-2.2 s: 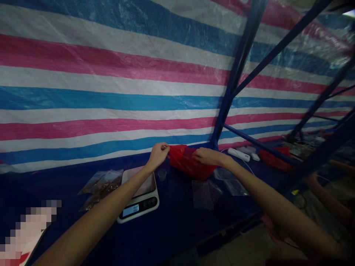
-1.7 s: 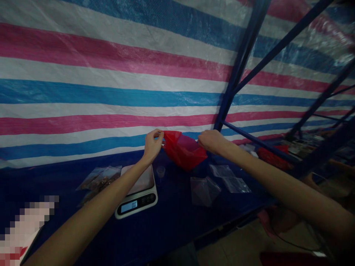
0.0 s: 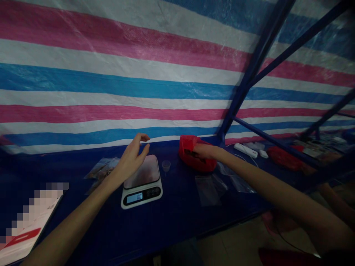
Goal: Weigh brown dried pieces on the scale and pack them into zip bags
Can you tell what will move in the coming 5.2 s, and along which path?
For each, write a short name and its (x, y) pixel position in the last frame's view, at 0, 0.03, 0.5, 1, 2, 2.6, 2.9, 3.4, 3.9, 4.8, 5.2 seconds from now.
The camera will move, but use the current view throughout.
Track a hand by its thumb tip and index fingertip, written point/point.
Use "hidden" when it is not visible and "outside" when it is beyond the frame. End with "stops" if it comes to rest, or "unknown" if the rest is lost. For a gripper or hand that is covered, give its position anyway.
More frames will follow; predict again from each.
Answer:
handful of brown dried pieces: hidden hidden (198, 146) (201, 146) (209, 146) (177, 152) (169, 153) (168, 153) (168, 154) (165, 166) (165, 166)
left hand: (150, 144)/(150, 139) (148, 145)/(148, 139) (133, 156)/(135, 147) (134, 161)/(137, 149) (133, 162)/(137, 150) (132, 162)/(130, 146) (132, 163)/(131, 146) (133, 165)/(138, 150) (132, 164)/(138, 151) (133, 166)/(143, 158) (134, 165)/(144, 158)

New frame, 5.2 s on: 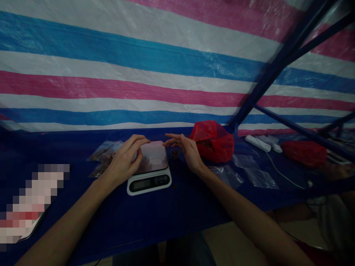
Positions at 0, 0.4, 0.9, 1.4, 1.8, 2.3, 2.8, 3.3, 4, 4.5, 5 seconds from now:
left hand: (141, 150)/(152, 143) (140, 150)/(151, 142) (140, 149)/(149, 142) (141, 149)/(150, 142) (142, 152)/(151, 145) (142, 151)/(150, 144) (140, 147)/(147, 140) (135, 141)/(137, 136) (127, 144)/(130, 138) (124, 139)/(128, 136) (127, 140)/(132, 137)
right hand: (182, 134)/(166, 135) (177, 139)/(164, 138) (168, 143)/(157, 138) (170, 141)/(166, 142) (183, 153)/(180, 152) (179, 153)/(175, 152) (175, 180)/(172, 182) (177, 144)/(175, 146) (210, 144)/(201, 143) (205, 139)/(200, 141) (221, 119)/(217, 117)

